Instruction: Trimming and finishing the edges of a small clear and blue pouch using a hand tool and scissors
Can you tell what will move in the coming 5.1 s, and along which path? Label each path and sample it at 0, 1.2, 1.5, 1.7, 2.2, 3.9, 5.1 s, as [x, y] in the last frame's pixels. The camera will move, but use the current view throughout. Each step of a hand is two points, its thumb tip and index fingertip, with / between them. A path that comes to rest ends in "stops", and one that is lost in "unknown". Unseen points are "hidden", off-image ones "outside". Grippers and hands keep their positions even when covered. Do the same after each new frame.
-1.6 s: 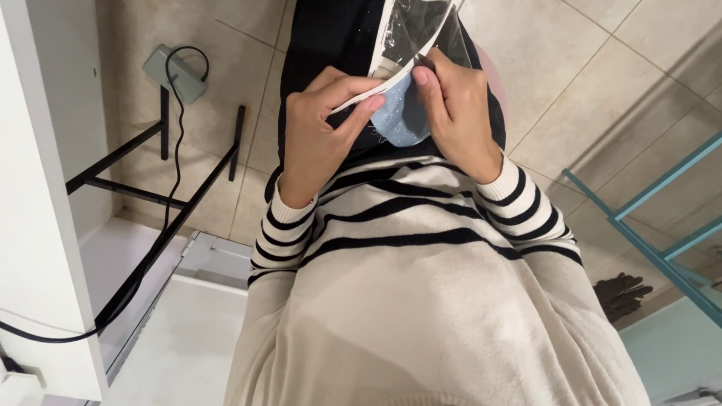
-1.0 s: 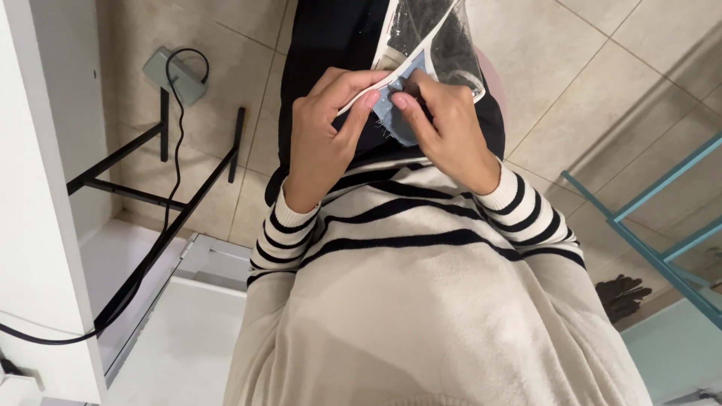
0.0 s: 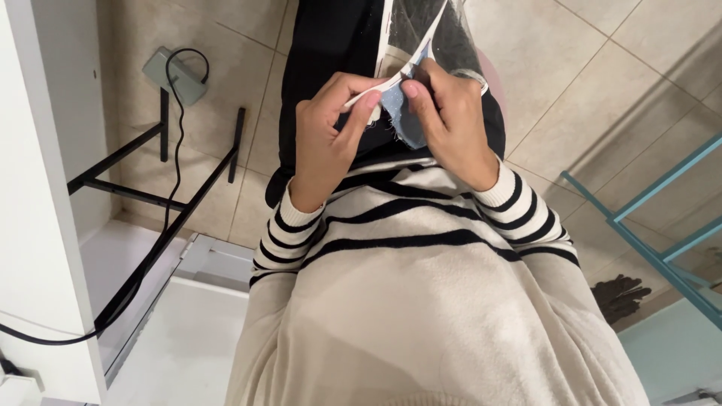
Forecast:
clear and blue pouch with white trim: [422, 63] [427, 65] [426, 66] [425, 67] [428, 54] [382, 50] [393, 120]
small dark thread snips: [415, 80] [405, 98] [411, 90] [445, 77] [428, 97] hidden [451, 78]
left hand: [375, 91]/[388, 89] [362, 94]/[394, 88] [364, 93]/[394, 88] [359, 92]/[391, 86] [359, 90]/[391, 84] [275, 76]/[309, 86] [380, 73]/[367, 69]
right hand: [409, 82]/[415, 103] [393, 101]/[412, 116] [399, 95]/[415, 116] [444, 75]/[425, 101] [387, 86]/[403, 82] unknown

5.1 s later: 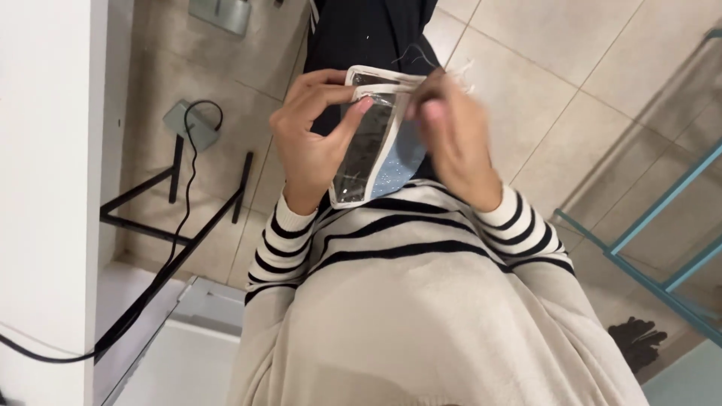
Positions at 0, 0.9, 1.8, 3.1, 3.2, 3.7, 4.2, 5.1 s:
clear and blue pouch with white trim: [384, 135] [383, 139] [380, 142] [364, 144] stops
small dark thread snips: [429, 99] [382, 123] [382, 126] [383, 119] [384, 119] [383, 118] [384, 119] [379, 120]
left hand: [371, 98]/[361, 95] [365, 123]/[358, 118] [366, 124]/[359, 120] [342, 113]/[341, 136] [342, 114]/[351, 126] [341, 114]/[355, 112] [341, 115]/[355, 110] [346, 116]/[358, 101]
right hand: [433, 100]/[420, 100] [382, 125]/[381, 139] [376, 132]/[382, 134] [373, 124]/[387, 134] [373, 123]/[387, 135] [374, 125]/[391, 136] [376, 124]/[390, 136] [368, 128]/[389, 132]

